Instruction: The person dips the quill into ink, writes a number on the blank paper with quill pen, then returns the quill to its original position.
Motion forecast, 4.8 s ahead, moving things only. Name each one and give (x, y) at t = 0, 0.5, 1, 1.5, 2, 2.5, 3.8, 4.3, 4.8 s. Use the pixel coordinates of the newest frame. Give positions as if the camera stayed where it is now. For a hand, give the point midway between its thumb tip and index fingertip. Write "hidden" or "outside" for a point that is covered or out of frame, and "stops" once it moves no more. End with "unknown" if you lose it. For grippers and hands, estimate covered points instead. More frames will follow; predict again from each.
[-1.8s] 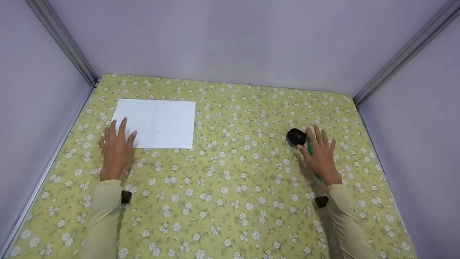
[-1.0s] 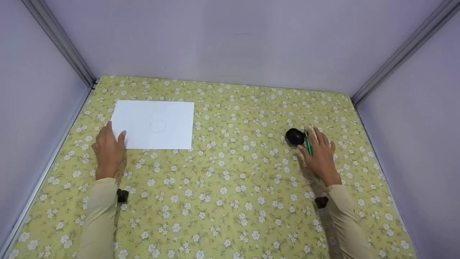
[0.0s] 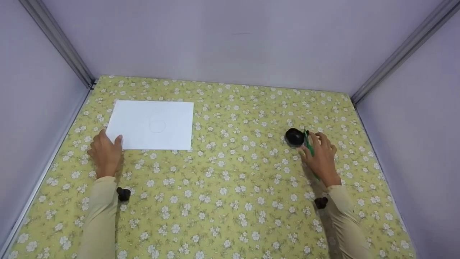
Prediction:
white sheet of paper: (152, 125) (152, 125) (151, 125) (151, 125) (151, 125) (149, 124) (169, 120) (174, 126) (175, 129)
left hand: (114, 132) (114, 133) (116, 136) (117, 137) (116, 137) (117, 138) (189, 136) (200, 143) (211, 141)

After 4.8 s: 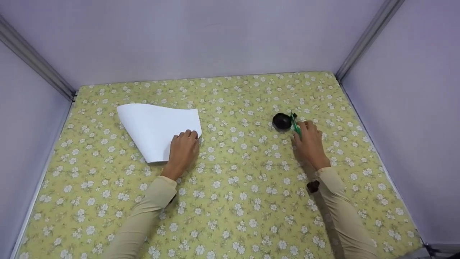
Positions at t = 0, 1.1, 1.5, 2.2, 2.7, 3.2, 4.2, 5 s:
white sheet of paper: (161, 129) (180, 134) stops
left hand: (198, 137) (215, 146) (135, 139) (139, 152) stops

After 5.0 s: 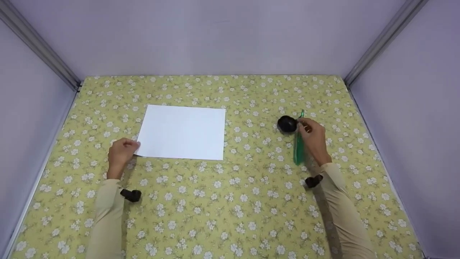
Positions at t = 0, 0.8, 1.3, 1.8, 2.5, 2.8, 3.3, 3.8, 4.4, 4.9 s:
green feather quill pen: (299, 140) (295, 138) (279, 122) (304, 109) (310, 114) (310, 114) (308, 114) stops

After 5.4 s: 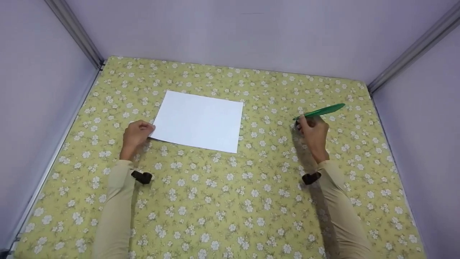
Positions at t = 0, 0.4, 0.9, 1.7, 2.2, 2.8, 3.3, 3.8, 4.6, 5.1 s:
green feather quill pen: (319, 112) (314, 113) (304, 112) (292, 109) (283, 107) (270, 104) (263, 100) (255, 97) (243, 96) (237, 97)
right hand: (299, 117) (293, 116) (285, 112) (273, 110) (265, 108) (254, 108) (248, 105) (239, 103) (229, 101) (224, 101)

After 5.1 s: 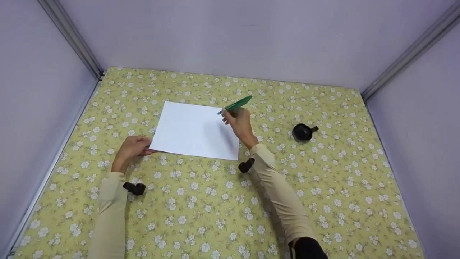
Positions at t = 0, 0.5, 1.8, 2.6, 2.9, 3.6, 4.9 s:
green feather quill pen: (236, 105) (228, 106) (216, 106) (215, 106) (214, 106) (213, 107) (208, 109)
right hand: (223, 110) (216, 110) (207, 111) (206, 110) (207, 110) (206, 111) (202, 115)

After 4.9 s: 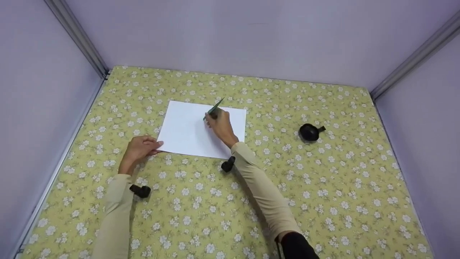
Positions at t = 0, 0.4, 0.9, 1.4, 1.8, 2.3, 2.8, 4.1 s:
green feather quill pen: (213, 109) (213, 109) (212, 110) (212, 111) (211, 113) (211, 115) (211, 116) (214, 119)
right hand: (207, 115) (205, 117) (205, 119) (205, 121) (204, 123) (204, 126) (205, 128) (209, 132)

